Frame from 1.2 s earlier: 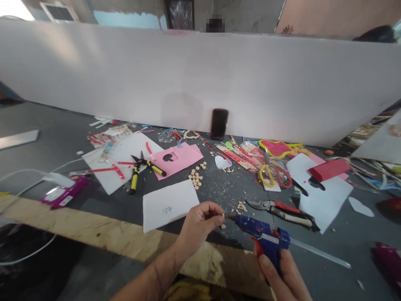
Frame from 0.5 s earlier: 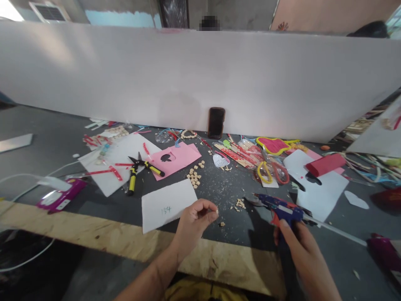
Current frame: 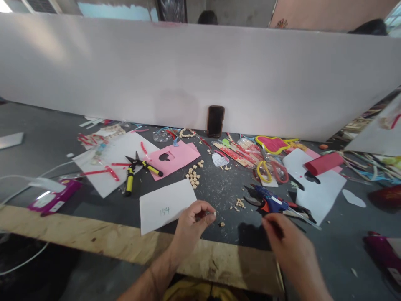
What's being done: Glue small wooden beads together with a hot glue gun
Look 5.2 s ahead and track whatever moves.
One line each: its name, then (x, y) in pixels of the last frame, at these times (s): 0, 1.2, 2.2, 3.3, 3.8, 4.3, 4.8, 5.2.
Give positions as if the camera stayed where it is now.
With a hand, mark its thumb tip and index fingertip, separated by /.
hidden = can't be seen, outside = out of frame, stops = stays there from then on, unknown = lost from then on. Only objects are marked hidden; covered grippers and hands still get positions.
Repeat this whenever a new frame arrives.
cluster of glued wooden beads: (222, 224) (229, 221) (229, 231) (231, 235) (230, 235) (229, 234) (231, 233) (230, 229)
small wooden bead: (214, 213) (217, 220) (227, 231) hidden hidden hidden hidden hidden
left hand: (214, 216)/(214, 214) (217, 221)/(217, 220) (225, 230)/(228, 232) (226, 233)/(230, 236) (227, 232)/(223, 224) (229, 233)/(223, 223) (232, 240)/(226, 223) (228, 231)/(228, 227)
right hand: (264, 220)/(265, 221) (238, 223)/(227, 214) (231, 234)/(230, 237) (232, 238)/(228, 233) (233, 239)/(230, 234) (234, 238)/(230, 235) (234, 238)/(230, 232) (234, 237)/(230, 230)

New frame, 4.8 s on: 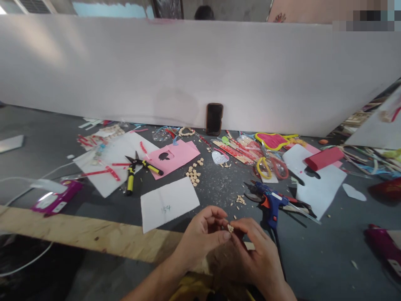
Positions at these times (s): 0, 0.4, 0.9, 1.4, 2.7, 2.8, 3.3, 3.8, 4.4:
blue hot glue gun: (271, 201) (271, 201) (271, 201) (271, 201) (271, 201) (271, 201) (274, 201) (291, 220) (287, 225)
cluster of glued wooden beads: (231, 228) (230, 225) (229, 227) (228, 227) (221, 216) stops
left hand: (232, 235)/(226, 219) (228, 226)/(228, 223) (228, 227)/(229, 224) (228, 230)/(229, 225) (221, 216)/(224, 216) (221, 215)/(223, 216) (220, 215)/(225, 209) (232, 208)/(233, 209) (234, 203)/(237, 206)
right hand: (234, 233)/(230, 227) (235, 233)/(230, 226) (234, 233)/(230, 230) (234, 232)/(229, 230) (264, 223)/(260, 217) (273, 222)/(271, 215) (270, 212)/(276, 209) (283, 233)/(282, 224) (284, 238)/(277, 228)

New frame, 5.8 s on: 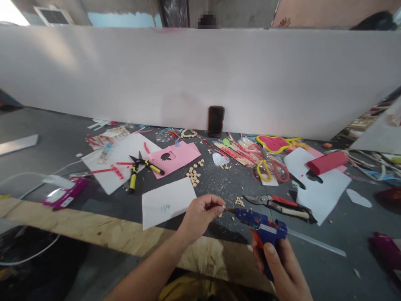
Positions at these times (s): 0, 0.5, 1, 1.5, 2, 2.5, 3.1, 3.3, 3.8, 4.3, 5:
blue hot glue gun: (264, 227) (281, 213) (269, 198) stops
cluster of glued wooden beads: (221, 216) (221, 216) hidden hidden hidden hidden (231, 223) (232, 225) (233, 225) (233, 227) (235, 231)
small wooden bead: (224, 207) (222, 207) (226, 217) (234, 235) (243, 227) (240, 225) (236, 226) (236, 227) (236, 227) hidden hidden
left hand: (225, 208)/(224, 206) (223, 207)/(224, 206) (227, 216)/(227, 214) (237, 235)/(234, 223) (226, 216)/(225, 213) (221, 215)/(224, 216) (231, 226)/(232, 222) (232, 228)/(233, 224) (233, 228)/(235, 225) (234, 228)/(234, 226) (238, 235)/(235, 231)
right hand: (266, 239)/(258, 236) (280, 222)/(273, 222) (273, 222)/(270, 216) (237, 229)/(232, 230) (246, 225)/(243, 231) (243, 226)/(239, 227) (241, 231)/(236, 228) (240, 231)/(236, 229) (241, 231)/(237, 227) (240, 234)/(236, 235) (240, 238)/(234, 230)

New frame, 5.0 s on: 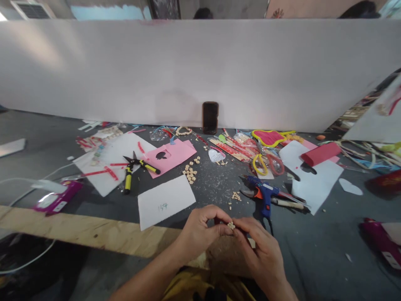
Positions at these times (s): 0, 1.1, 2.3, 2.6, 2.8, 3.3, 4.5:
cluster of glued wooden beads: (231, 225) (229, 227) (229, 235) (230, 235) (230, 234) stops
left hand: (234, 228)/(231, 225) (232, 226)/(227, 212) (232, 234)/(227, 209) (232, 236)/(228, 210) (233, 234)/(229, 209) (232, 227)/(230, 208) (235, 236)/(228, 206)
right hand: (237, 231)/(230, 224) (235, 231)/(228, 223) (233, 235)/(227, 230) (234, 234)/(227, 231) (235, 233)/(227, 231) (232, 235)/(228, 227) (233, 234)/(227, 222)

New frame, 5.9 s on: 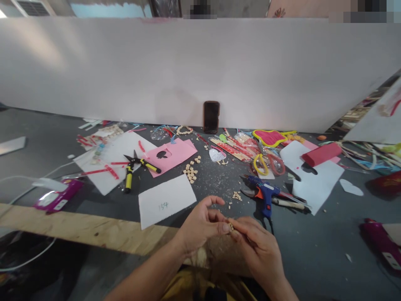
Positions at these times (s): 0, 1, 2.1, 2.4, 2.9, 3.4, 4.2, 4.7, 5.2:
left hand: (234, 227)/(224, 204) (235, 227)/(226, 202) (234, 222)/(230, 218) (232, 223)/(230, 219) (235, 227)/(229, 223) (233, 226)/(229, 225) (233, 228)/(230, 228) (233, 228)/(230, 224) (231, 223)/(227, 223)
right hand: (234, 231)/(226, 222) (236, 229)/(228, 222) (235, 228)/(230, 219) (237, 229)/(230, 219) (232, 227)/(228, 221) (233, 227)/(229, 224) (234, 229)/(231, 230) (237, 226)/(231, 220) (237, 230)/(230, 219)

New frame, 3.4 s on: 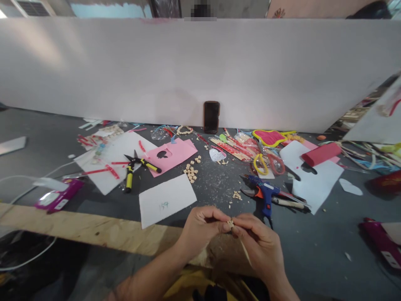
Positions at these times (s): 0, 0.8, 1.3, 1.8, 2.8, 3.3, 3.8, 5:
cluster of glued wooden beads: (231, 224) (230, 226) (232, 222) (232, 225) (233, 227) (234, 227) (235, 225) (228, 206)
left hand: (233, 225)/(230, 224) (233, 227)/(230, 227) (234, 227)/(230, 223) (231, 222)/(227, 222) (232, 227)/(233, 221) (235, 229)/(233, 225) (235, 228)/(233, 221) (229, 203)/(229, 204)
right hand: (234, 226)/(229, 223) (234, 228)/(231, 229) (237, 225)/(231, 219) (237, 229)/(230, 218) (238, 231)/(234, 225) (240, 229)/(234, 225) (237, 230)/(235, 223) (261, 202)/(273, 193)

